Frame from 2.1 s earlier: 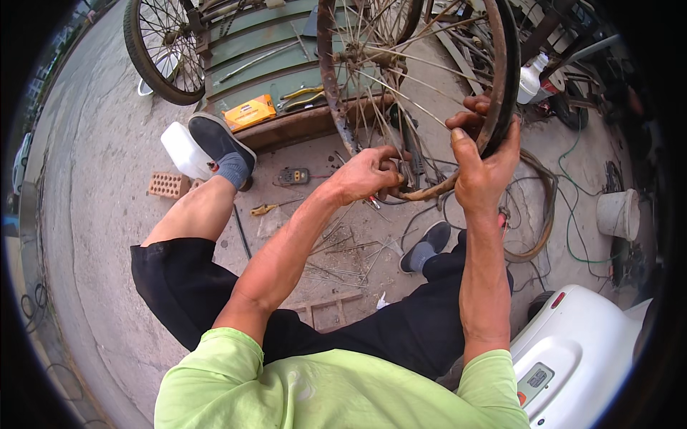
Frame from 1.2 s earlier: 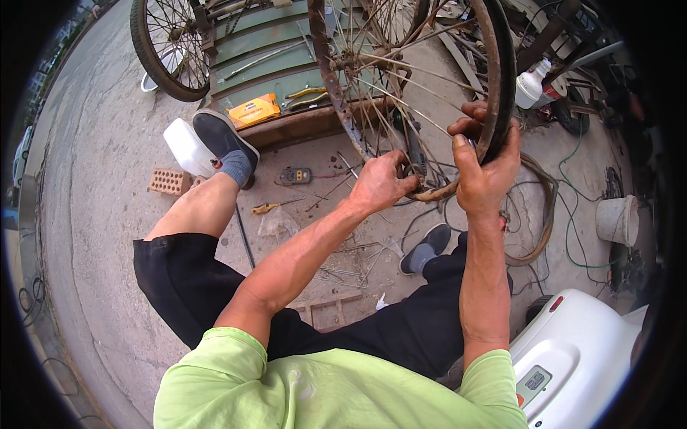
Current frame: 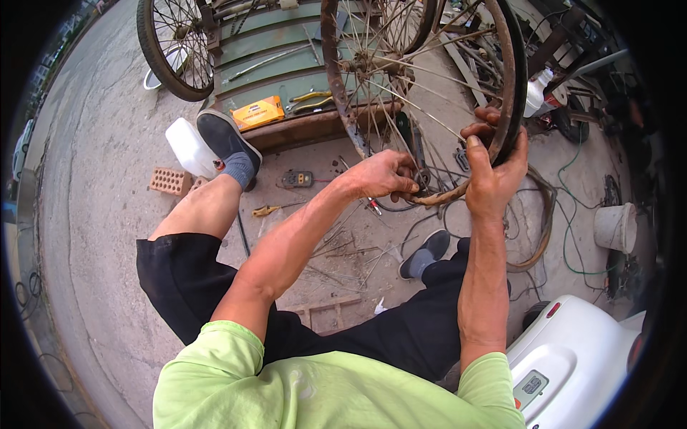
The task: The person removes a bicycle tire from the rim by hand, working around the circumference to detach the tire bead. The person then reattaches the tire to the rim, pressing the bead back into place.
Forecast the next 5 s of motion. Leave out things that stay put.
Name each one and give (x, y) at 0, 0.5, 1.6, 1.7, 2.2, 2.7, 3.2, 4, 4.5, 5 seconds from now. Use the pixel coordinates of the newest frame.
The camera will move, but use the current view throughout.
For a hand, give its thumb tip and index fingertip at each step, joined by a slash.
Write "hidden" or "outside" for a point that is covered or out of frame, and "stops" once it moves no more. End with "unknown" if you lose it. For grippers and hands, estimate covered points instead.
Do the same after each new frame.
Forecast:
left hand: (416, 189)/(417, 177) (420, 189)/(424, 169) (418, 182)/(405, 178) (416, 180)/(408, 182) (405, 176)/(395, 173) (402, 176)/(394, 172) (419, 181)/(410, 171) (419, 175)/(410, 170) (423, 173)/(410, 174) (420, 171)/(405, 174)
right hand: (473, 139)/(490, 114) (458, 138)/(477, 114) (459, 142)/(476, 114) (463, 141)/(481, 115) (463, 144)/(481, 118) (466, 141)/(484, 116) (466, 141)/(485, 118) (467, 140)/(489, 117) (465, 142)/(484, 120) (458, 144)/(476, 120)

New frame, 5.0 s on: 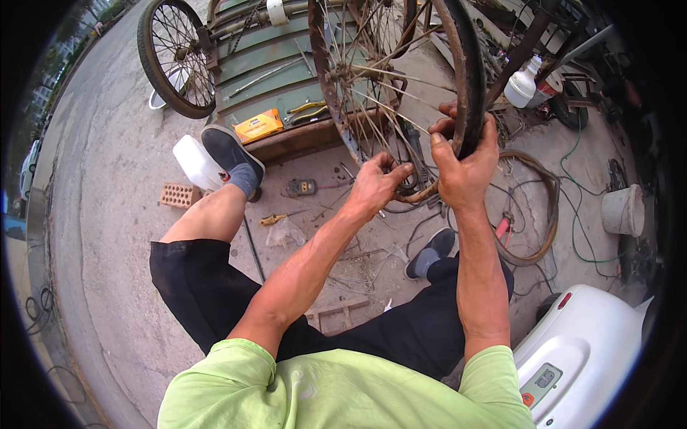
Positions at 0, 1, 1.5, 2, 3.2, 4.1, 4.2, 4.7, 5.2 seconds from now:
left hand: (410, 167)/(397, 172) (411, 169)/(396, 172) (401, 168)/(391, 169) (396, 186)/(383, 185) (383, 164)/(374, 161) (387, 167)/(380, 161) (387, 169)/(383, 158) (392, 178)/(377, 166) (389, 171)/(369, 164)
right hand: (435, 135)/(451, 111) (438, 129)/(455, 107) (432, 128)/(447, 105) (432, 132)/(463, 96) (419, 122)/(437, 100) (415, 127)/(432, 102) (423, 121)/(440, 103) (424, 126)/(439, 107) (420, 128)/(437, 107)

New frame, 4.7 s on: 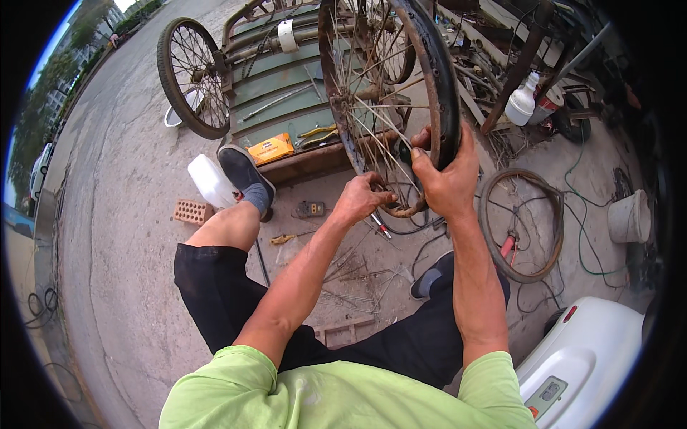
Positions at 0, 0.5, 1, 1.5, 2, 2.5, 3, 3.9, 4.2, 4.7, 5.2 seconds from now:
rusty spoked bicycle wheel: (383, 99) (385, 100) (385, 99) (388, 99) (390, 101) (390, 102) (391, 97) (387, 88) (384, 89) (397, 101) (397, 102)
left hand: (395, 199)/(381, 188) (392, 192)/(374, 186) (387, 185)/(376, 185) (392, 201)/(385, 187) (396, 203)/(379, 189) (395, 201)/(378, 190) (380, 188)/(366, 181) (395, 203)/(393, 195) (391, 200)/(391, 196) (397, 200)/(395, 192) (395, 200)/(397, 192)
right hand: (417, 149)/(431, 131) (414, 151)/(429, 130) (415, 149)/(431, 129) (423, 148)/(438, 129) (425, 151)/(439, 132) (418, 156)/(434, 135) (414, 158)/(430, 135) (415, 158)/(430, 134) (414, 157)/(429, 133) (428, 157)/(445, 133) (428, 156)/(446, 132)

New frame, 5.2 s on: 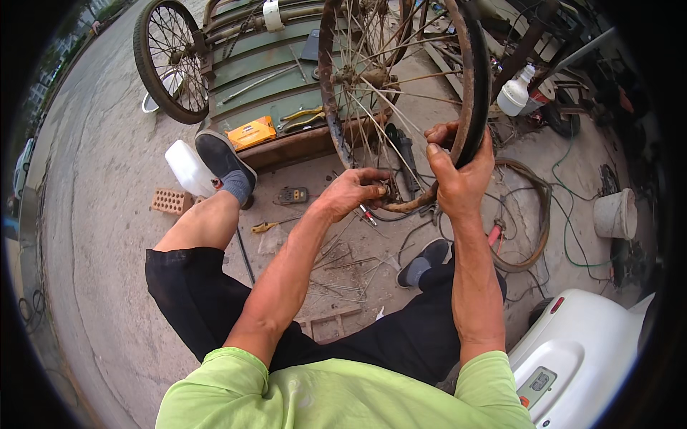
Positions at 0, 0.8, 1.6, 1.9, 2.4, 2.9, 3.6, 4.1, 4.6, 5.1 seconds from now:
rusty spoked bicycle wheel: (395, 86) (389, 73) (383, 73) (379, 70) (381, 72) (387, 74) (396, 81) (388, 77) (384, 78) (391, 78)
left hand: (386, 190)/(389, 180) (388, 196)/(390, 188) (390, 193)/(387, 190) (388, 187)/(384, 183) (380, 194)/(373, 177) (384, 194)/(380, 188) (394, 195)/(379, 182) (390, 196)/(390, 183) (402, 191)/(382, 177) (395, 193)/(382, 181)
right hand: (430, 147)/(450, 122) (415, 149)/(434, 129) (412, 150)/(433, 130) (406, 151)/(428, 131) (410, 150)/(429, 128) (412, 148)/(431, 127) (419, 152)/(437, 133) (427, 148)/(445, 130) (423, 152)/(439, 132) (429, 144)/(446, 128)

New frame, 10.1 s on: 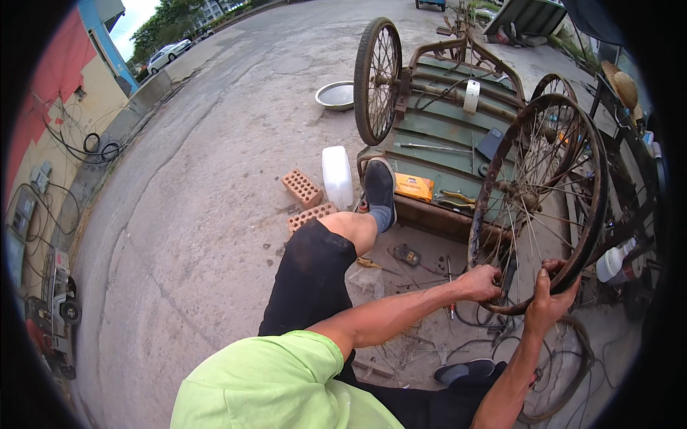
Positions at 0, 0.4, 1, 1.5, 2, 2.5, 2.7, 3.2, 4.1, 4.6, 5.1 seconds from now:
rusty spoked bicycle wheel: (536, 203) (537, 203) (543, 208) (543, 215) stops

